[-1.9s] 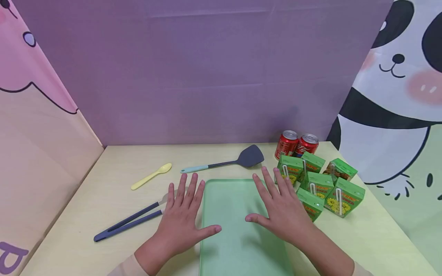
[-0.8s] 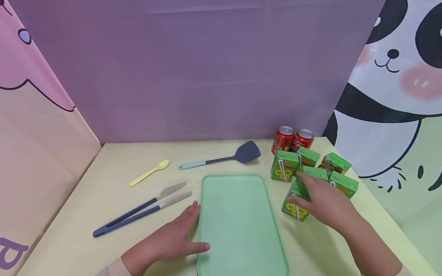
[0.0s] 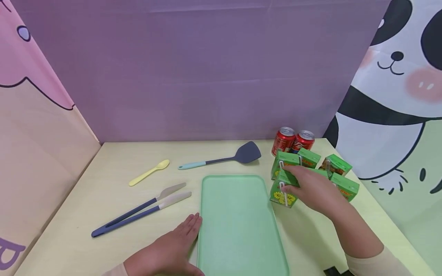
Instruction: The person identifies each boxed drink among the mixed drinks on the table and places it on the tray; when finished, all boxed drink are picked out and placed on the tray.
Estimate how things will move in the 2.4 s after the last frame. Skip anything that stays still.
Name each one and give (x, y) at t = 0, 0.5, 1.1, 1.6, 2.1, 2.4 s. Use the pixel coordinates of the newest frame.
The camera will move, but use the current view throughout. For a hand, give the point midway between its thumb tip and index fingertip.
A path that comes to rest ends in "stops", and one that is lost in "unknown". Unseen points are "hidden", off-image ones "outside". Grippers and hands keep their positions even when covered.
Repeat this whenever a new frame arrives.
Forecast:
green chrysanthemum drink box: (284, 190) (238, 179) (216, 179) stops
right hand: (287, 177) (243, 169) (219, 169) (219, 168) (252, 151) (274, 150)

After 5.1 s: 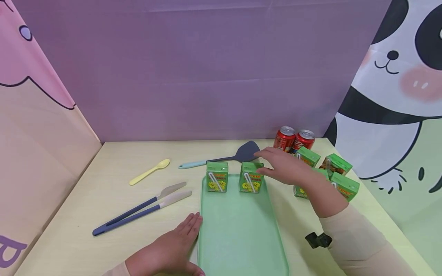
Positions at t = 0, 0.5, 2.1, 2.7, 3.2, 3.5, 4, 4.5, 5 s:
green chrysanthemum drink box: (309, 184) (309, 184) (277, 189) (237, 198) (219, 201) stops
right hand: (263, 164) (291, 164) (280, 179) (240, 188) (221, 192) (219, 192) (234, 177) (283, 148) (303, 146)

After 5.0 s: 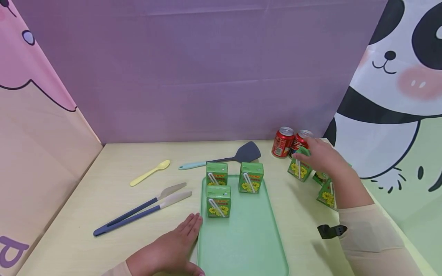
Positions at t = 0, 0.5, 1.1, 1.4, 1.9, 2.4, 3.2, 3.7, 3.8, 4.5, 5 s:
green chrysanthemum drink box: (300, 165) (299, 164) (299, 166) (295, 166) (279, 180) (257, 200) (252, 204) stops
right hand: (302, 146) (305, 154) (303, 155) (298, 156) (283, 169) (262, 190) (257, 192) (290, 175) (297, 173) (332, 179) (334, 181)

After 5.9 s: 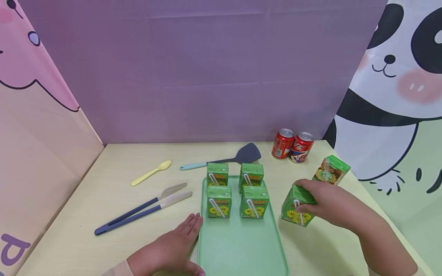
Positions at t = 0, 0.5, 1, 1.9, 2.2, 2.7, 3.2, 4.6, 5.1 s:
green chrysanthemum drink box: (298, 206) (261, 223) (232, 234) (222, 238) stops
green and orange drink box: (331, 171) (331, 171) (331, 171) (331, 171) (331, 171) (331, 171) (328, 174) (313, 177) (298, 202)
right hand: (299, 197) (262, 212) (234, 225) (225, 223) (250, 190) (310, 149) (332, 155) (311, 166) (293, 193)

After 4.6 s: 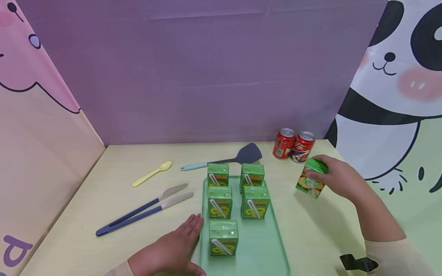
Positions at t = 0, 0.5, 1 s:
green and orange drink box: (313, 178) (296, 203) (275, 223)
right hand: (313, 166) (294, 193) (274, 213)

